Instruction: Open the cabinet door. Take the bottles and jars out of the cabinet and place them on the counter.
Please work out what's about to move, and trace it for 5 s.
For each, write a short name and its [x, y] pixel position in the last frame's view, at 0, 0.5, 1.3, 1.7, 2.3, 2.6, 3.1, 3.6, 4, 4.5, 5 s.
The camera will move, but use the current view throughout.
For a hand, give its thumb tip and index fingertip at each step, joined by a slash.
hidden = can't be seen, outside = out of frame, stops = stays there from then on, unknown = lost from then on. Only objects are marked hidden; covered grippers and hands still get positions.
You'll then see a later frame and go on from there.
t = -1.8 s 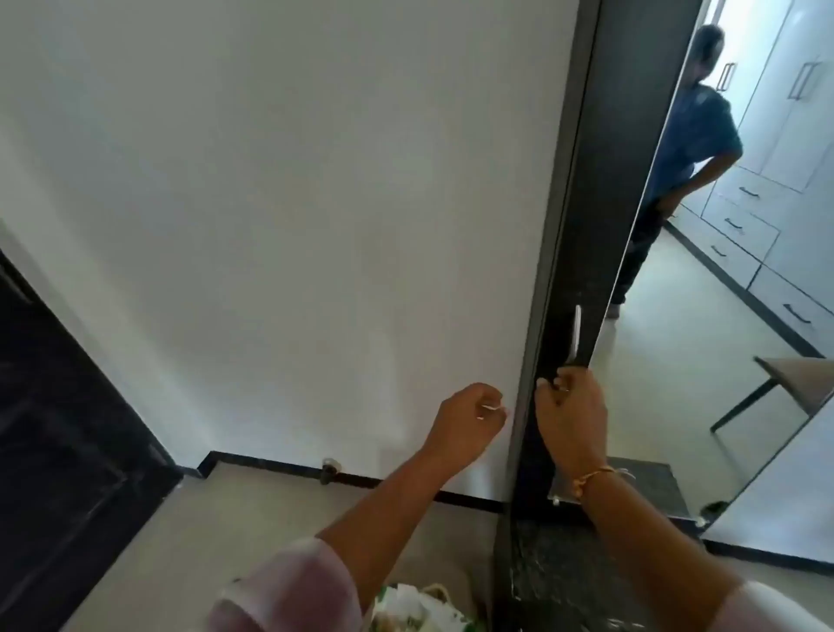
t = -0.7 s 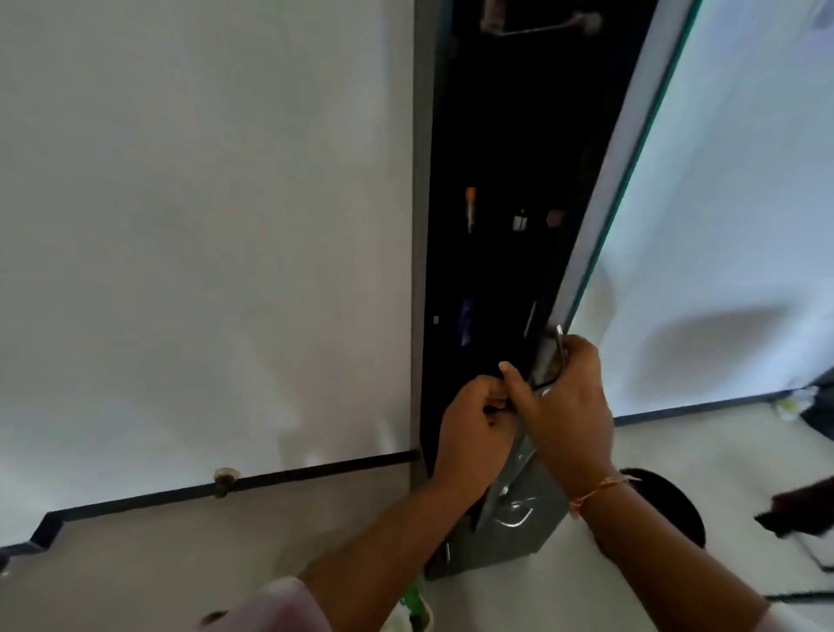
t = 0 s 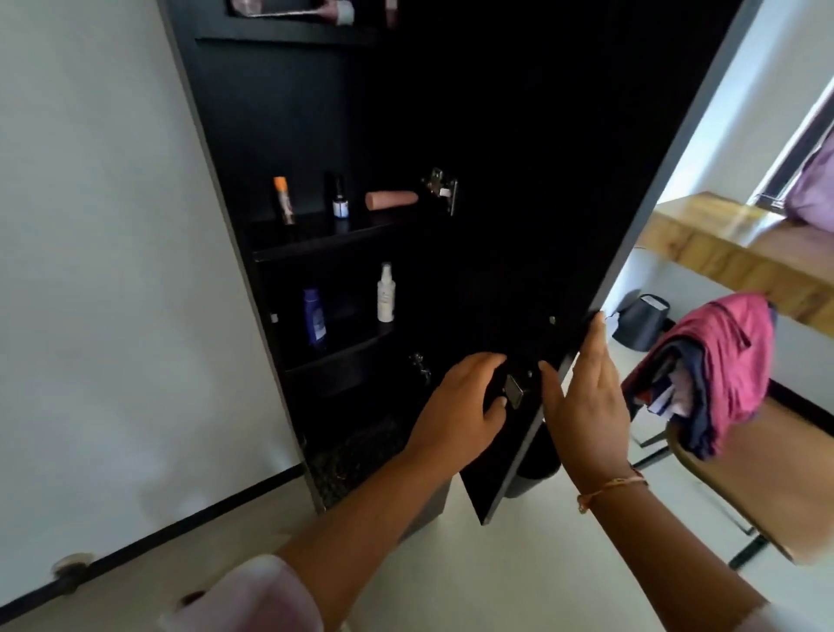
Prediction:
black mirrored cabinet door: [560, 208] [541, 196] [531, 222] stops
blue bottle: [314, 317] [314, 317] [314, 317] [314, 317] [314, 317] [311, 307] [325, 317] [314, 431] [321, 436] stops
white spray bottle: [386, 295] [386, 295] [386, 295] [386, 295] [386, 295] [384, 296] [369, 314] [363, 412] [347, 426] stops
left hand: [510, 393]/[506, 348] [585, 376]/[577, 307] [558, 386]/[534, 322] [465, 370]/[425, 327] [344, 308]/[305, 298] [328, 298]/[303, 294] [332, 304]/[321, 298] [318, 427]/[309, 415] [322, 434]/[315, 423] [328, 432]/[317, 420] [333, 440]/[313, 419]
right hand: [545, 363]/[603, 311] [610, 356]/[616, 302] [570, 375]/[571, 332] [478, 368]/[485, 323] [385, 296]/[400, 277] [374, 285]/[381, 272] [367, 293]/[369, 292] [360, 399]/[361, 396] [349, 415]/[345, 408] [343, 419]/[339, 412] [346, 424]/[340, 401]

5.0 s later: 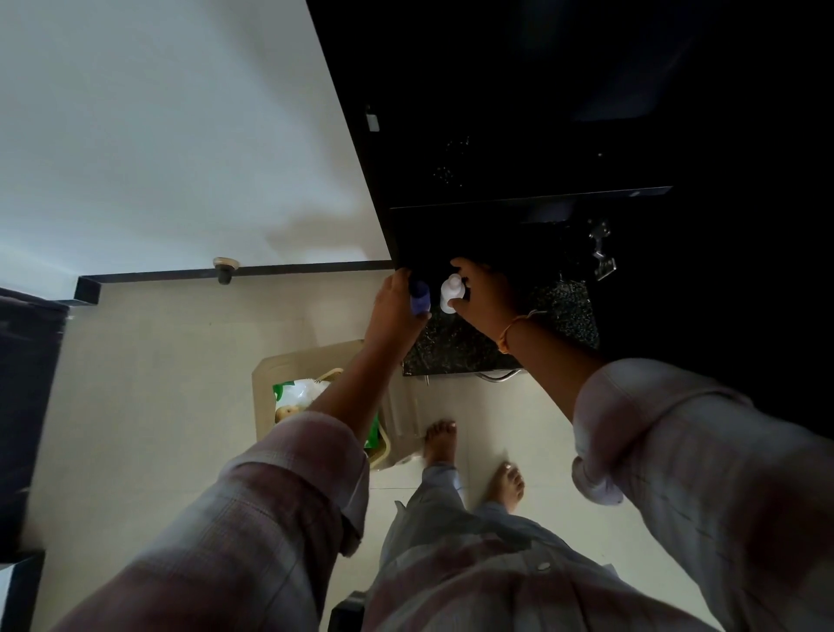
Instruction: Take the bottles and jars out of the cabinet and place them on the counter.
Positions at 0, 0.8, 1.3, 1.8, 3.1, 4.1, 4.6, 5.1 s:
slim orange-capped tube: outside outside outside hidden [457, 260] [419, 333] [421, 328] [422, 327]
small black-capped bottle: outside outside outside hidden [521, 250] [461, 327] [453, 323] [453, 321]
left hand: [429, 312]/[413, 274] [516, 159]/[487, 95] outside outside [470, 248]/[459, 245] [418, 333]/[420, 328] [422, 329]/[424, 326] [425, 326]/[423, 323]
right hand: [450, 300]/[456, 264] [547, 160]/[571, 110] outside outside [522, 233]/[533, 219] [461, 325]/[462, 322] [451, 321]/[455, 315] [448, 327]/[453, 311]

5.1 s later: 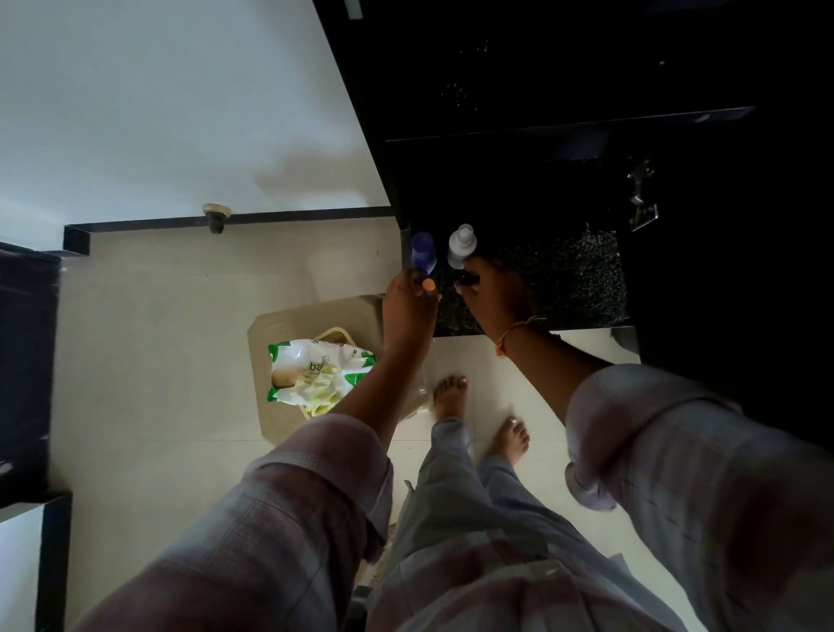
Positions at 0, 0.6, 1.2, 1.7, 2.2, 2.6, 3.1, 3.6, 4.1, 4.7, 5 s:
pink plastic bottle: hidden hidden hidden hidden hidden hidden [613, 216] [502, 303] [486, 291] stops
left hand: [432, 286]/[429, 282] [447, 288]/[430, 264] unknown
right hand: [458, 287]/[465, 269] [488, 277]/[504, 264] unknown

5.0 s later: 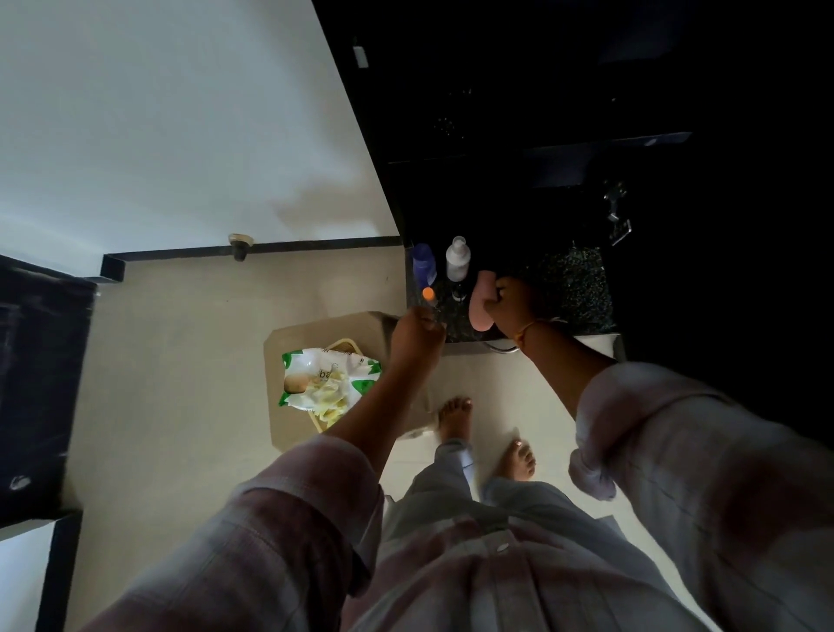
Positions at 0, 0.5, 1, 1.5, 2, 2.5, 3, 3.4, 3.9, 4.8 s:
small pink-capped bottle: hidden hidden hidden hidden hidden hidden hidden hidden [395, 273] [407, 311]
pink cream tube: hidden hidden hidden hidden hidden hidden hidden hidden [479, 287] [445, 330]
left hand: [439, 324]/[436, 320] [469, 250]/[462, 226] unknown
right hand: [482, 303]/[494, 289] [501, 234]/[527, 200] unknown

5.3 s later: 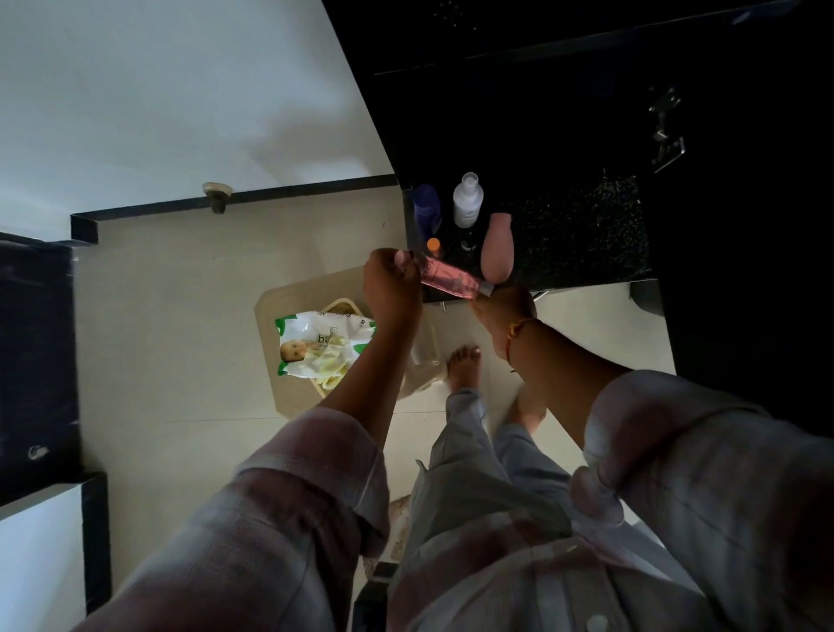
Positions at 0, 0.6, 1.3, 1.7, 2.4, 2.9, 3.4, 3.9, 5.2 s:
small pink-capped bottle: [405, 263] [430, 274] [461, 260] [457, 257] stops
left hand: [409, 255]/[402, 258] [436, 274]/[424, 278] [437, 275]/[448, 274] [433, 282]/[441, 275] [441, 274]/[435, 257] [565, 25]/outside unknown
right hand: [476, 316]/[478, 299] [471, 294]/[469, 283] [458, 263]/[465, 255] [457, 252]/[464, 256] [468, 257]/[488, 240] outside unknown

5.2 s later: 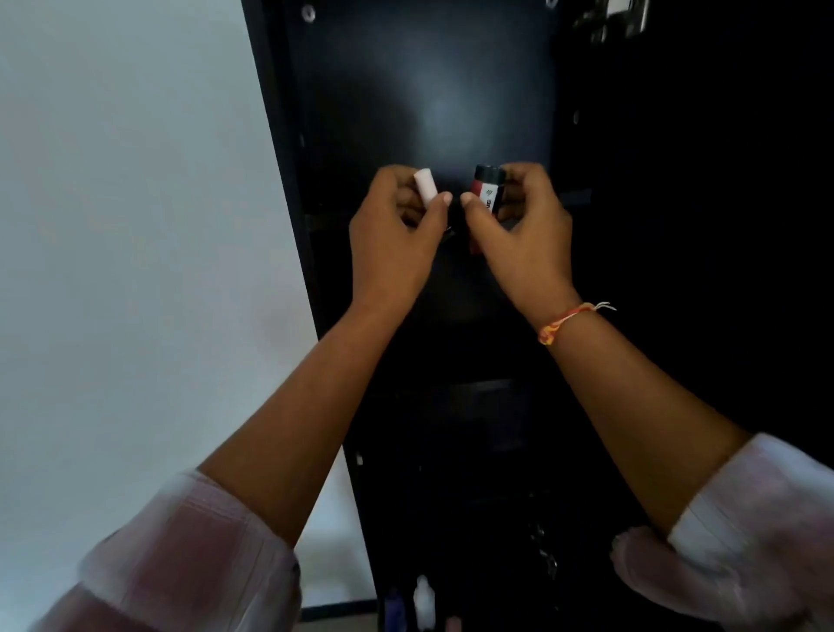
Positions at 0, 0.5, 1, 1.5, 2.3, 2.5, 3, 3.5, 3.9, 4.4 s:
white-capped nail polish: [431, 198] [424, 508] outside outside outside outside outside outside [471, 631] outside
red bottle with black cap: [485, 203] [478, 512] [489, 613] [460, 587] [450, 590] stops
left hand: [448, 188]/[428, 175] [435, 502]/[420, 501] outside outside outside outside outside outside outside outside
right hand: [468, 190]/[493, 172] [464, 493]/[480, 484] [486, 617]/[493, 601] [464, 599]/[458, 576] [449, 603]/[445, 569] [465, 596]/[460, 572] outside outside outside outside

